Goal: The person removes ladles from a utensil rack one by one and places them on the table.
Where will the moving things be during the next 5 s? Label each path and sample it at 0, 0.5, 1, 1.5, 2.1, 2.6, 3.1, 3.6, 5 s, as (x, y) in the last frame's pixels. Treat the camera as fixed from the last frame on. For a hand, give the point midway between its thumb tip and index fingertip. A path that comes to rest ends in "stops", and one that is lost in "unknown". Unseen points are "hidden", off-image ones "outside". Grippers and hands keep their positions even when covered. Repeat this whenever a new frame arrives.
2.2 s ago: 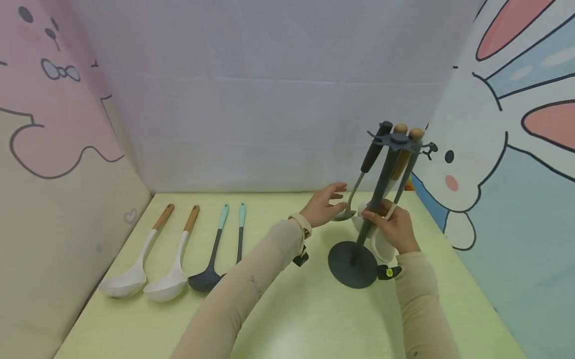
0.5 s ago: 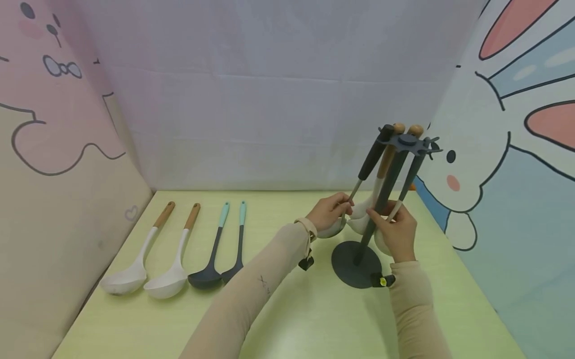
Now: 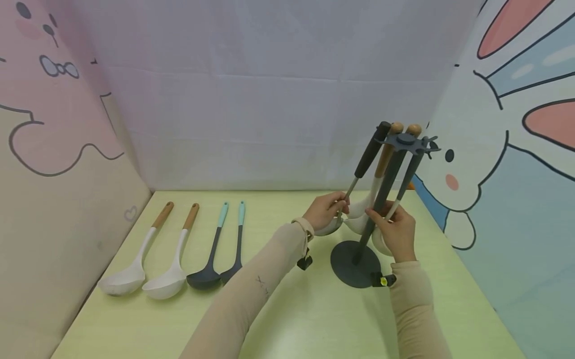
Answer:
steel ladle with black handle: (356, 181) (336, 173) (310, 175) (279, 204) (268, 233) (269, 242) stops
black ladle with teal handle: (239, 245) (239, 245) (239, 245) (239, 245) (239, 245) (256, 222) (261, 223) (253, 239) (245, 242)
left hand: (347, 204) (334, 196) (306, 194) (281, 214) (270, 239) (269, 247) (270, 250) (259, 242) (244, 235)

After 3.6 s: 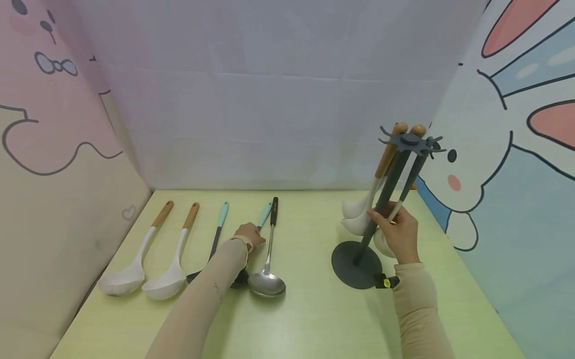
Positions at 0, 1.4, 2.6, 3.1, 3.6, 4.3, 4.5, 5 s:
black ladle with teal handle: (253, 240) (245, 243) (246, 250) stops
left hand: (259, 243) (245, 235) (320, 205) (359, 202) (369, 189) (370, 186) (369, 187) (369, 195)

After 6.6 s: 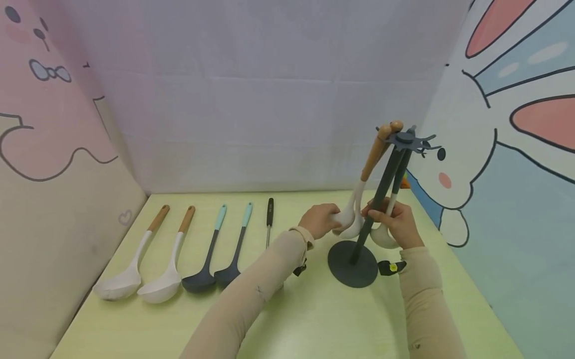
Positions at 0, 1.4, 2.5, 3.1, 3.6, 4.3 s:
white ladle with wooden handle: (361, 183) (360, 187) (362, 186) (341, 175) (314, 203) (295, 234)
left hand: (340, 221) (342, 209) (370, 174) (351, 164) (323, 181) (300, 212)

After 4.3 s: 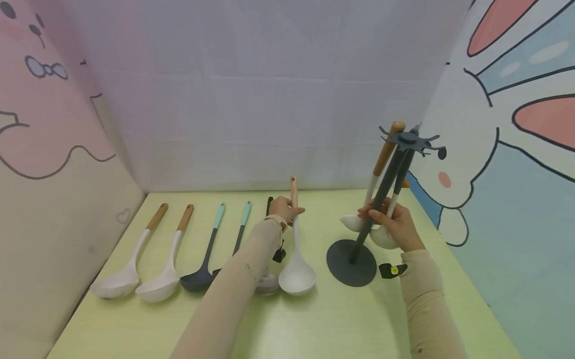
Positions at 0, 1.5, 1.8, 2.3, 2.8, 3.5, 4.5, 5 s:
white ladle with wooden handle: (373, 178) (373, 178) (373, 178) (372, 177) (371, 178) (366, 179) (340, 175) (330, 193)
white ladle with gray handle: (395, 193) (395, 193) (395, 193) (396, 194) (396, 194) (397, 194) (402, 197) (407, 197)
dark gray utensil rack: (377, 202) (377, 203) (378, 202) (378, 202) (379, 202) (380, 203) (385, 205) (391, 205)
left hand: (300, 212) (294, 230) (294, 225) (342, 189) (372, 192) (365, 198) (344, 194) (337, 207)
right hand: (367, 209) (367, 208) (367, 209) (368, 208) (377, 199) (370, 207) (376, 208) (380, 208)

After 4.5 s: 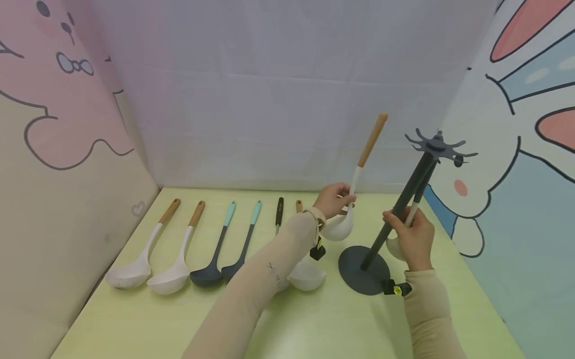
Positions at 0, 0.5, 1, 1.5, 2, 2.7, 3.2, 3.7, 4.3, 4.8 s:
white ladle with wooden handle: (357, 176) (346, 193) (338, 216) (334, 232) (331, 235) (330, 238) (337, 263) stops
white ladle with gray handle: (416, 202) (421, 202) (424, 203) (427, 203) (427, 203) (427, 203) (427, 203) (428, 203) (429, 198) (434, 186)
dark gray utensil rack: (398, 209) (404, 210) (409, 211) (412, 211) (412, 211) (411, 210) (411, 211) (412, 210) (418, 212) (424, 213)
left hand: (355, 197) (348, 209) (340, 231) (338, 240) (334, 243) (332, 248) (332, 225) (407, 198) (421, 174) (443, 162)
right hand: (388, 213) (393, 212) (395, 214) (398, 215) (398, 215) (399, 215) (398, 215) (398, 215) (404, 220) (411, 221)

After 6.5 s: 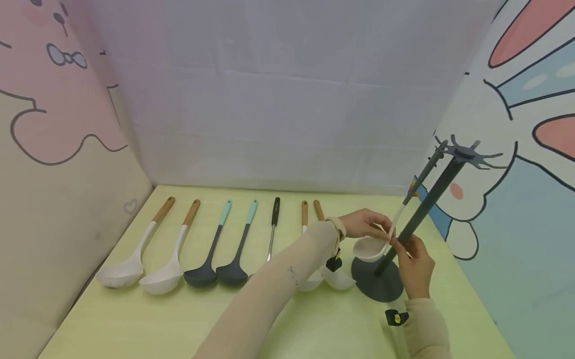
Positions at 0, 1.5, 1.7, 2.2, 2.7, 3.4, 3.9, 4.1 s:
white ladle with gray handle: (403, 204) (388, 194) (390, 191) (384, 174) (365, 194) (356, 227) (357, 238) (356, 238)
dark gray utensil rack: (420, 214) (432, 218) stops
left hand: (391, 239) (380, 212) (399, 195) (391, 174) (373, 182) (361, 214) (362, 228) (361, 231)
right hand: (397, 236) (408, 238) stops

